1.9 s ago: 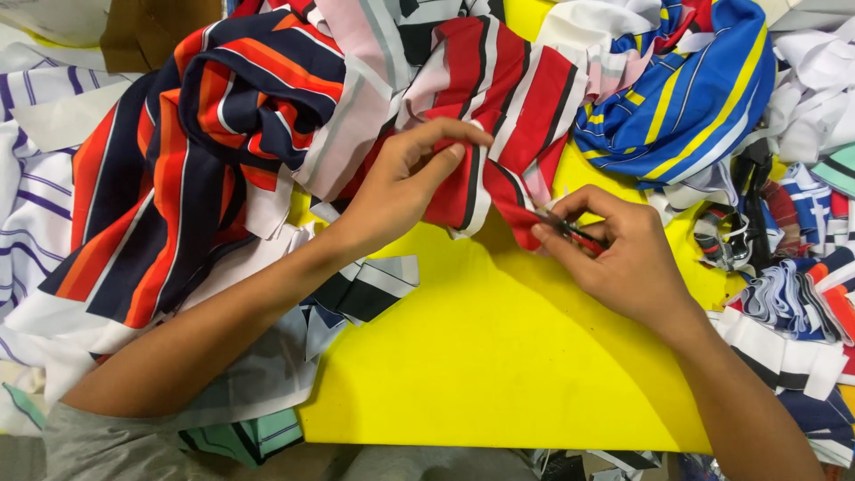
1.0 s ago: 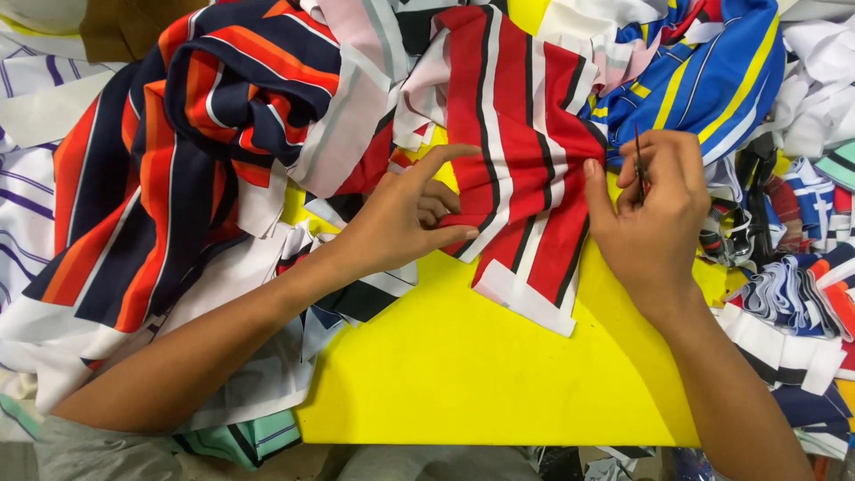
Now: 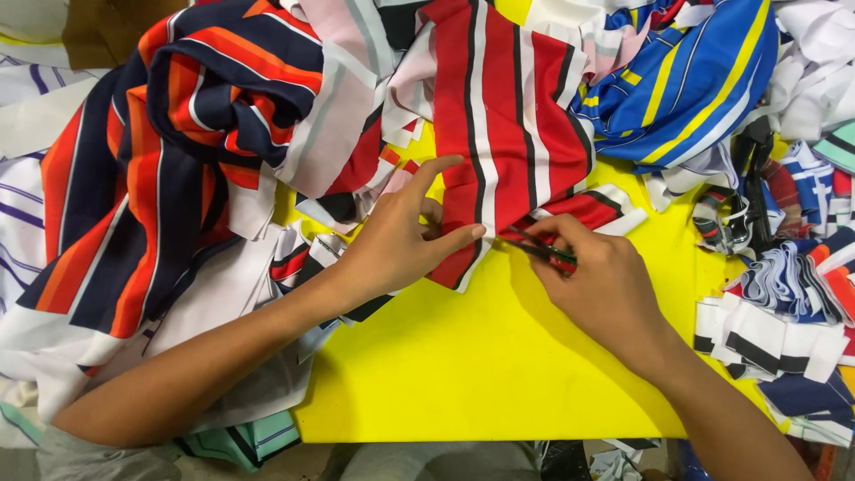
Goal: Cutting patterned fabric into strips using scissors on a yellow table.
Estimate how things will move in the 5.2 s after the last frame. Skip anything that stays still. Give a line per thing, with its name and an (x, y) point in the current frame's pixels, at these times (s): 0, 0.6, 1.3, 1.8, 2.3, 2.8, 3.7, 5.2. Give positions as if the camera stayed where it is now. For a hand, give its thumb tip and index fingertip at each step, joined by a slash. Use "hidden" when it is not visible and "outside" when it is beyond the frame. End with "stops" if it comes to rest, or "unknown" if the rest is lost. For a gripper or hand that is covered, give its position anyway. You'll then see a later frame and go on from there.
red and green thread snips: (545, 250) (529, 306) (519, 290) stops
left hand: (475, 242)/(463, 167) (486, 218)/(485, 198) (497, 236)/(494, 204) (507, 230)/(495, 203) (502, 231)/(486, 199) (502, 231)/(487, 199) (504, 239)/(490, 208) (502, 234)/(491, 217)
right hand: (534, 259)/(533, 236) (532, 263)/(484, 301) (529, 255)/(494, 293) (535, 254)/(510, 294) stops

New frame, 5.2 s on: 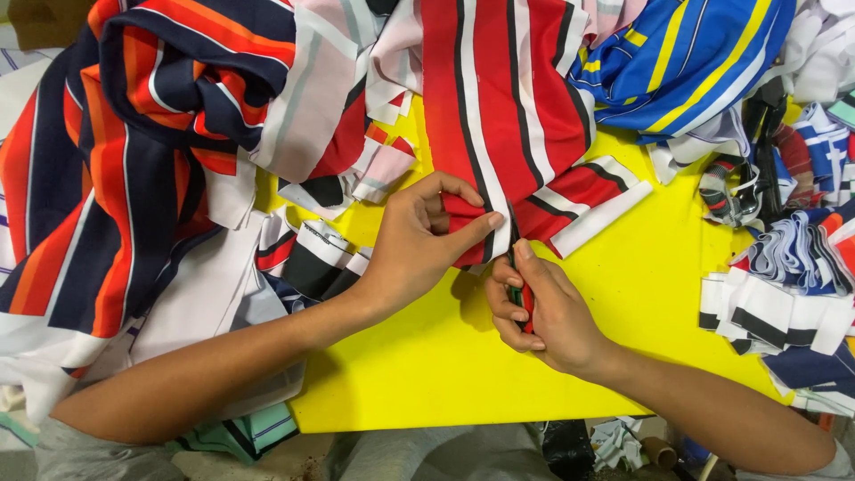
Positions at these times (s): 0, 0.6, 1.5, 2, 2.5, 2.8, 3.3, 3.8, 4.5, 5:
left hand: (495, 218)/(483, 200) (494, 213)/(477, 193) (494, 220)/(478, 198) (494, 222)/(479, 198) (496, 226)/(482, 204) (496, 226)/(482, 206) (497, 230)/(482, 211) (499, 232)/(485, 215) (499, 237)/(488, 219) (499, 239)/(487, 222)

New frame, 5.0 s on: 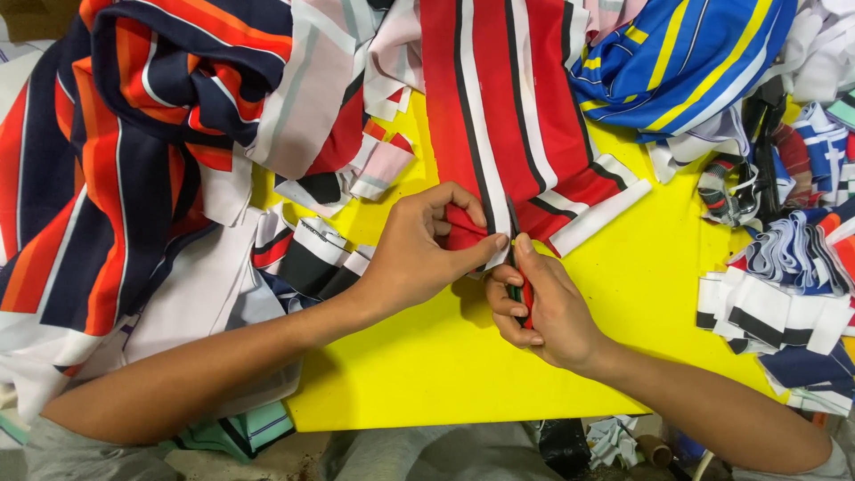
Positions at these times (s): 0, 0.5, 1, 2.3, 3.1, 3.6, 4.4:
left hand: (498, 238)/(486, 220) (499, 243)/(489, 222) (501, 249)/(491, 229) (478, 190)/(486, 183) (492, 224)/(490, 190) (492, 227)/(487, 200) (492, 226)/(486, 200)

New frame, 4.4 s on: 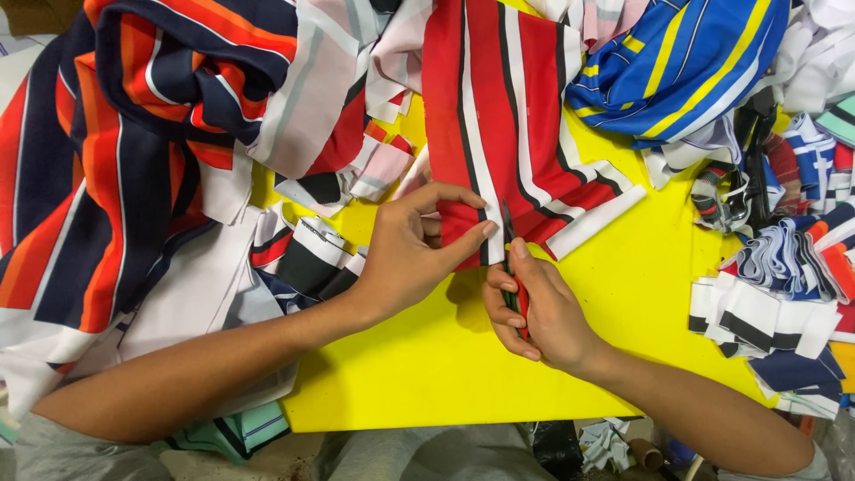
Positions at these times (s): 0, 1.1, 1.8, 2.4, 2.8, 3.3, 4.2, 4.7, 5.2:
left hand: (490, 226)/(485, 200) (491, 231)/(492, 204) (496, 230)/(494, 206) (496, 229)/(493, 205) (495, 229)/(490, 206) (495, 231)/(490, 207) (496, 234)/(494, 208) (482, 213)/(475, 175) (485, 218)/(471, 182)

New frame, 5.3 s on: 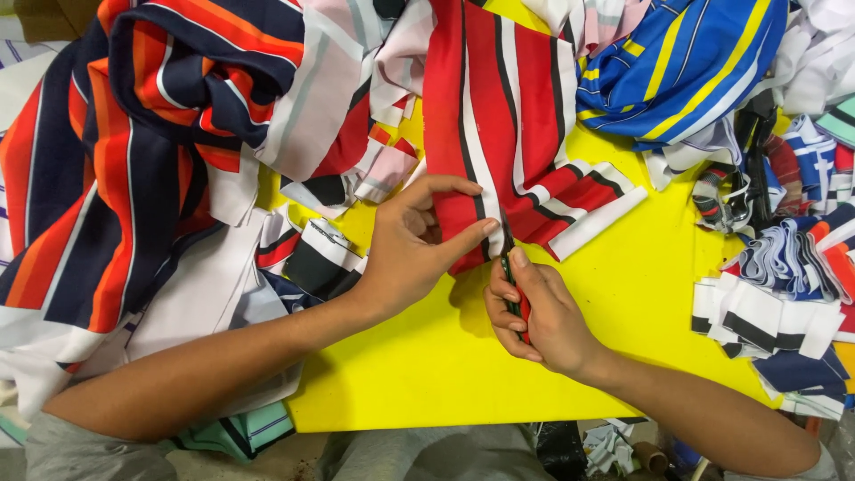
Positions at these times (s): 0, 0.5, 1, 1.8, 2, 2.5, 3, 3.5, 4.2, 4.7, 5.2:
red and green thread snips: (514, 278) (513, 278) (513, 278) (515, 278) (515, 278) (516, 278) (518, 276) (517, 277) (541, 254) (592, 218) (564, 249)
left hand: (489, 223)/(475, 185) (490, 225)/(476, 188) (491, 227)/(478, 189) (496, 233)/(483, 196) (496, 234)/(483, 196) (497, 238)/(487, 200) (498, 244)/(487, 204) (500, 245)/(490, 207) (480, 219)/(477, 186) (485, 217)/(467, 165) (484, 219)/(474, 182)
right hand: (525, 246)/(511, 302) (524, 245)/(509, 301) (525, 246)/(509, 302) (525, 244)/(510, 301) (523, 246)/(509, 301) (527, 245)/(510, 300) (527, 243)/(511, 300) (526, 245)/(513, 302) (562, 225)/(528, 275) (519, 229)/(560, 244) (577, 233)/(547, 262)

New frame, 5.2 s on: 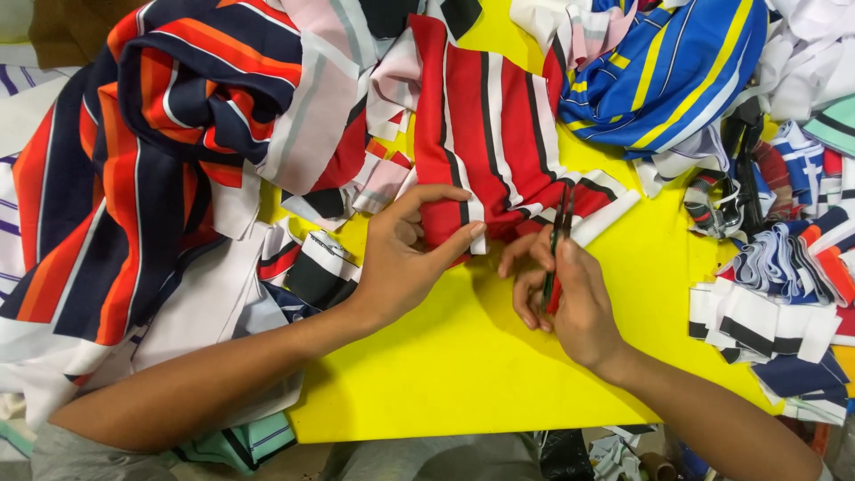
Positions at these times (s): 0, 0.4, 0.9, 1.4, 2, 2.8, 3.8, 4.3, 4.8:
red and green thread snips: (557, 254) (515, 298) (516, 293) (511, 292) stops
left hand: (479, 226)/(468, 191) (481, 235)/(480, 200) (490, 246)/(488, 206) (493, 239)/(491, 215) (490, 241)/(486, 217) (490, 242)/(486, 216) (493, 255)/(486, 228) (490, 233)/(455, 164) (487, 237)/(472, 189)
right hand: (570, 238)/(542, 268) (518, 266)/(510, 320) (526, 262)/(505, 307) (523, 261)/(500, 308) (520, 262)/(504, 310) stops

